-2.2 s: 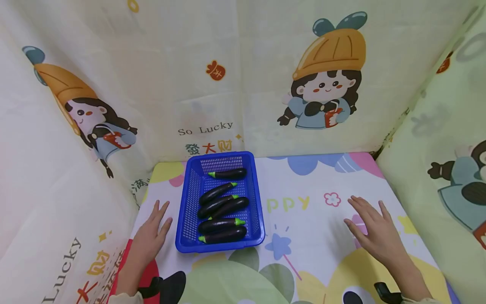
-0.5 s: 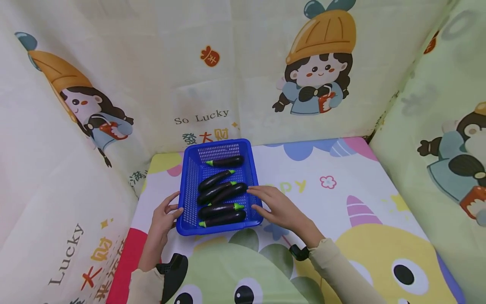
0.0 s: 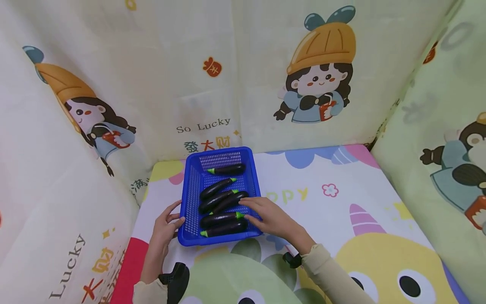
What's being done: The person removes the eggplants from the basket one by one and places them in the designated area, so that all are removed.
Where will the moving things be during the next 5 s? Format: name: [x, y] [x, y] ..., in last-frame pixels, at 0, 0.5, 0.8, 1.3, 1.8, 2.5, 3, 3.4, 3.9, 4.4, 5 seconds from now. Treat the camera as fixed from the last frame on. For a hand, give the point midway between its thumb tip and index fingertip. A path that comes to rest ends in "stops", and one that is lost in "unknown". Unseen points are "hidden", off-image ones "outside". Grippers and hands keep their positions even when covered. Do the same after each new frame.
dark purple eggplant: [220, 220] [220, 220] [220, 220] [220, 220] [220, 220] [219, 217] [219, 217] [218, 218] [218, 218] [219, 212] [220, 188]
right hand: [241, 213] [233, 219] [230, 220] [227, 223] [228, 226] [226, 222] [223, 219] [222, 219] [222, 219] [222, 213] [225, 196]

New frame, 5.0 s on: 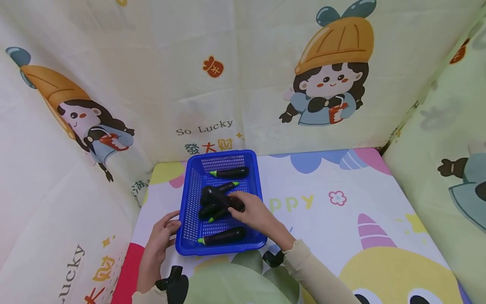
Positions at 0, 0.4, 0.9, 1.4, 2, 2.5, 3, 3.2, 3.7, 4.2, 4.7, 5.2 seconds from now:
dark purple eggplant: [221, 198] [237, 180] [264, 174] [288, 180] [290, 193] [288, 198] stops
right hand: [226, 205] [241, 188] [268, 182] [290, 189] [293, 197] [292, 201] [294, 199] [292, 197] [275, 197] [254, 203] [239, 211] [231, 220]

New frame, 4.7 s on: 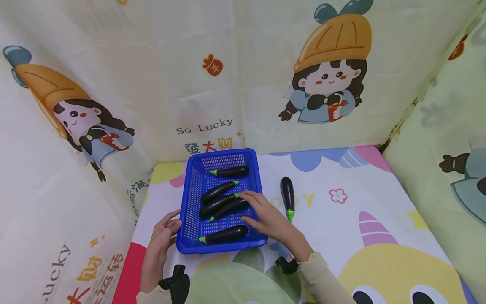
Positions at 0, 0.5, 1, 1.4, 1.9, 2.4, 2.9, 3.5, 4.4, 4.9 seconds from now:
dark purple eggplant: [225, 235] [225, 235] [225, 235] [225, 235] [225, 235] [223, 236] [223, 236] [219, 233] [225, 212] [242, 189]
right hand: [240, 209] [232, 217] [228, 225] [227, 230] [227, 233] [227, 239] [227, 240] [223, 235] [230, 214] [247, 194]

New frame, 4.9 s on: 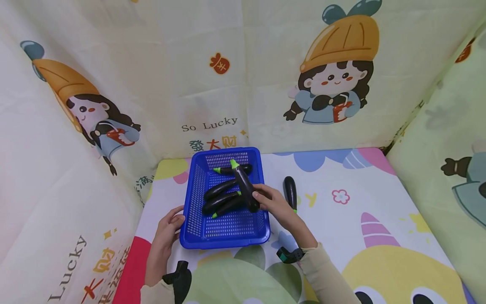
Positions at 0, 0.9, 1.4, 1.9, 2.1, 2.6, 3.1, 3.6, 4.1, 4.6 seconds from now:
dark purple eggplant: [246, 187] [291, 182] [307, 189] [308, 195] [307, 196] stops
right hand: [251, 192] [297, 186] [312, 192] [313, 198] [313, 199] [311, 200] [311, 199] [312, 196] [305, 189] [287, 188]

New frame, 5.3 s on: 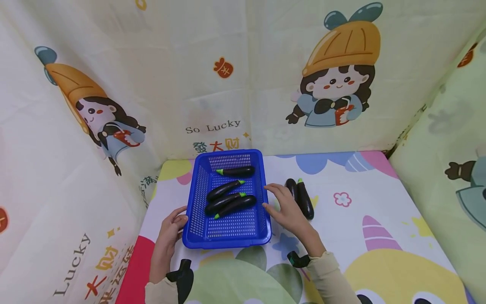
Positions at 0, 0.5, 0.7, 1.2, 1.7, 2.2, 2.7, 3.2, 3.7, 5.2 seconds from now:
dark purple eggplant: [238, 205] [238, 205] [238, 205] [238, 205] [238, 205] [232, 206] [232, 207] [234, 210] [235, 212] [229, 217]
right hand: [264, 198] [250, 202] [245, 203] [235, 210] [234, 210] [235, 210] [235, 208] [235, 210] [236, 211] [230, 219]

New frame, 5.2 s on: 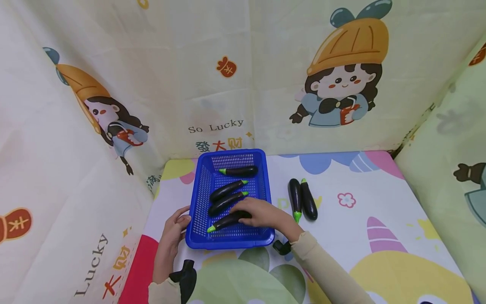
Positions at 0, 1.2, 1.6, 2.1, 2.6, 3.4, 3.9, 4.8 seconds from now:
dark purple eggplant: [232, 219] [239, 201] [256, 190] [279, 182] [299, 182] [319, 188] [319, 193] [318, 198]
right hand: [233, 219] [243, 198] [262, 189] [285, 183] [306, 183] [327, 186] [327, 190] [326, 197]

